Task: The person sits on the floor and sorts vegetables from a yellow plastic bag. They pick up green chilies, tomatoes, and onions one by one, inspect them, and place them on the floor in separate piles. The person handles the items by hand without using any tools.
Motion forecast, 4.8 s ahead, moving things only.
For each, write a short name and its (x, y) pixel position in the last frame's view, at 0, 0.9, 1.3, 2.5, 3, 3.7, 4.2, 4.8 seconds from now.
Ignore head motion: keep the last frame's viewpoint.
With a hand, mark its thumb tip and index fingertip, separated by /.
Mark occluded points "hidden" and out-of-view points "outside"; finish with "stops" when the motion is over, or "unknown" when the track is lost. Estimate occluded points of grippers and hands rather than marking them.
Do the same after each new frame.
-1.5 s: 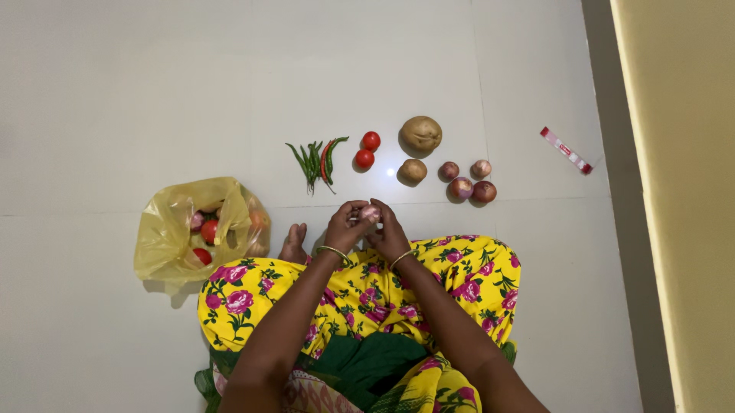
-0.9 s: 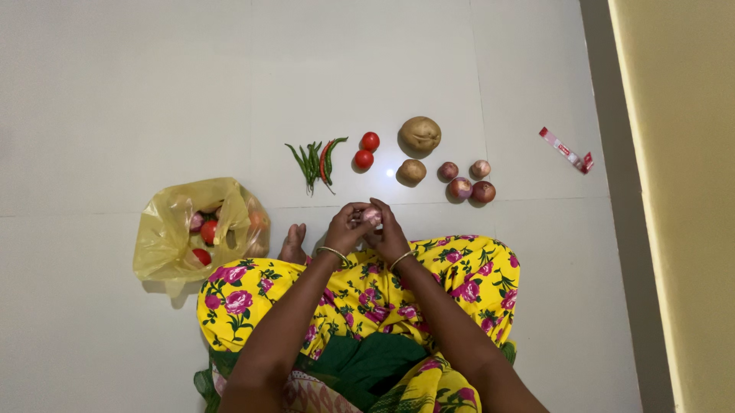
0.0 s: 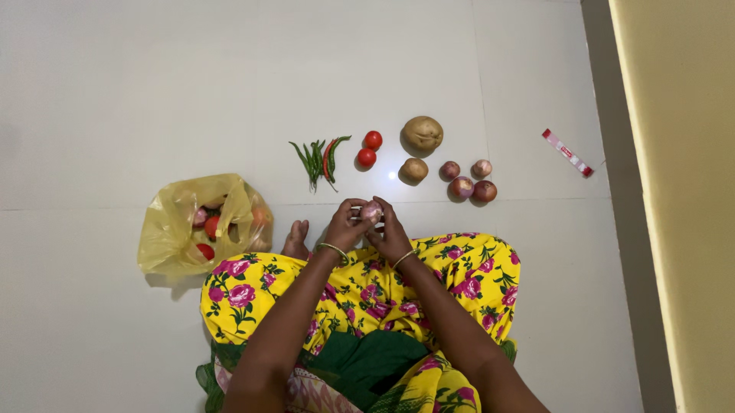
small purple onion: (371, 212) (374, 213) (370, 210) (362, 210) (365, 212) (364, 210) (369, 214) (354, 205)
left hand: (373, 220)/(366, 204) (376, 224)/(366, 209) (373, 220)/(364, 204) (369, 217)/(363, 201) (370, 219)/(359, 202) (369, 216)/(360, 202) (373, 221)/(367, 205) (358, 207)/(350, 197)

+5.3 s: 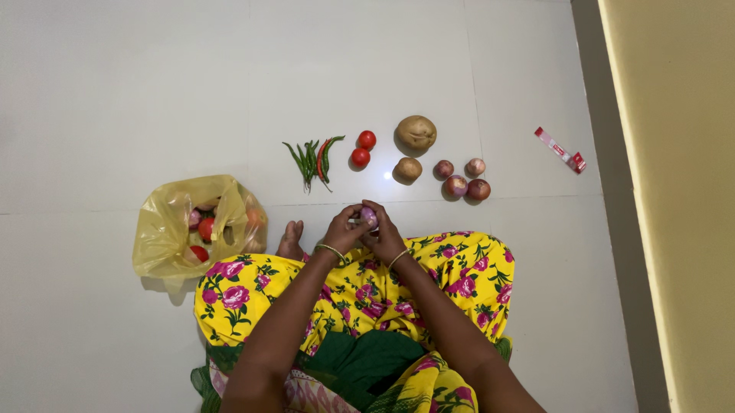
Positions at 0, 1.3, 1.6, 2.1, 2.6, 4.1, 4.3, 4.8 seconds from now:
left hand: (371, 223)/(366, 208) (356, 207)/(355, 196) (366, 218)/(369, 206) (356, 207)/(350, 197) (368, 219)/(370, 210) (368, 219)/(366, 211) (364, 212)/(360, 205) (365, 216)/(362, 206)

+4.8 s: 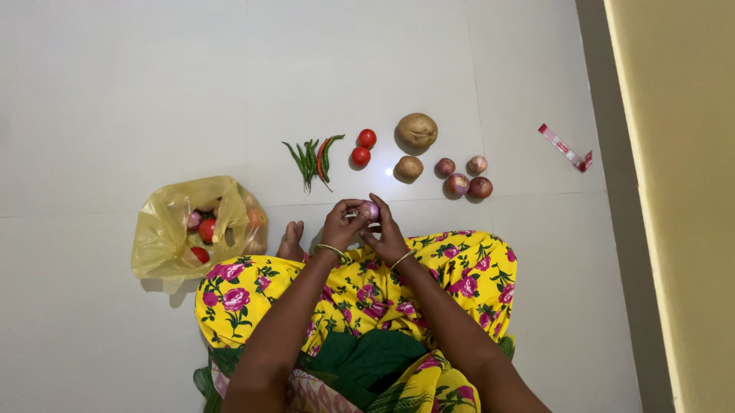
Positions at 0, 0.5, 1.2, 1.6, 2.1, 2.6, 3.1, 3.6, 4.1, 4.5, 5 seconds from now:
small purple onion: (369, 211) (364, 206) (382, 205) (460, 172) (473, 171) stops
red tomato: (200, 255) (200, 255) (200, 255) (200, 255) (200, 255) (200, 255) (200, 255) (200, 255) (190, 254) (182, 253) (173, 252)
left hand: (366, 214)/(362, 204) (362, 210)/(356, 198) (366, 215)/(360, 202) (364, 214)/(360, 206) (363, 219)/(359, 211) (366, 220)/(362, 213) (366, 221)/(363, 214) (317, 196)/(313, 183) (206, 252)/(203, 250) (190, 264)/(176, 253) (185, 254)/(163, 252)
right hand: (361, 235)/(371, 196) (362, 232)/(368, 203) (374, 218)/(379, 193) (446, 179)/(458, 161) (460, 181)/(473, 164) (466, 178)/(478, 165) (462, 183)/(483, 164) (420, 193)/(424, 162) (401, 216)/(392, 189) (400, 219)/(390, 195) (396, 221)/(385, 199)

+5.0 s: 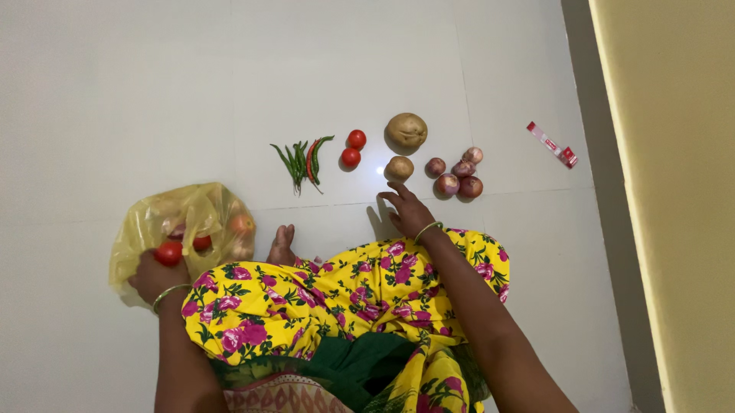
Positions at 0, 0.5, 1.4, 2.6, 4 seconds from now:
red tomato: (169, 252) (275, 184) (363, 212) (351, 205) (361, 218)
left hand: (181, 255)/(158, 254) (293, 194)/(272, 172) (371, 226)/(361, 201) (356, 207)/(346, 195) (359, 218)/(359, 206)
right hand: (391, 216)/(380, 195) (384, 219)/(372, 198) (365, 231)/(362, 193) (366, 236)/(361, 192) (363, 237)/(356, 198)

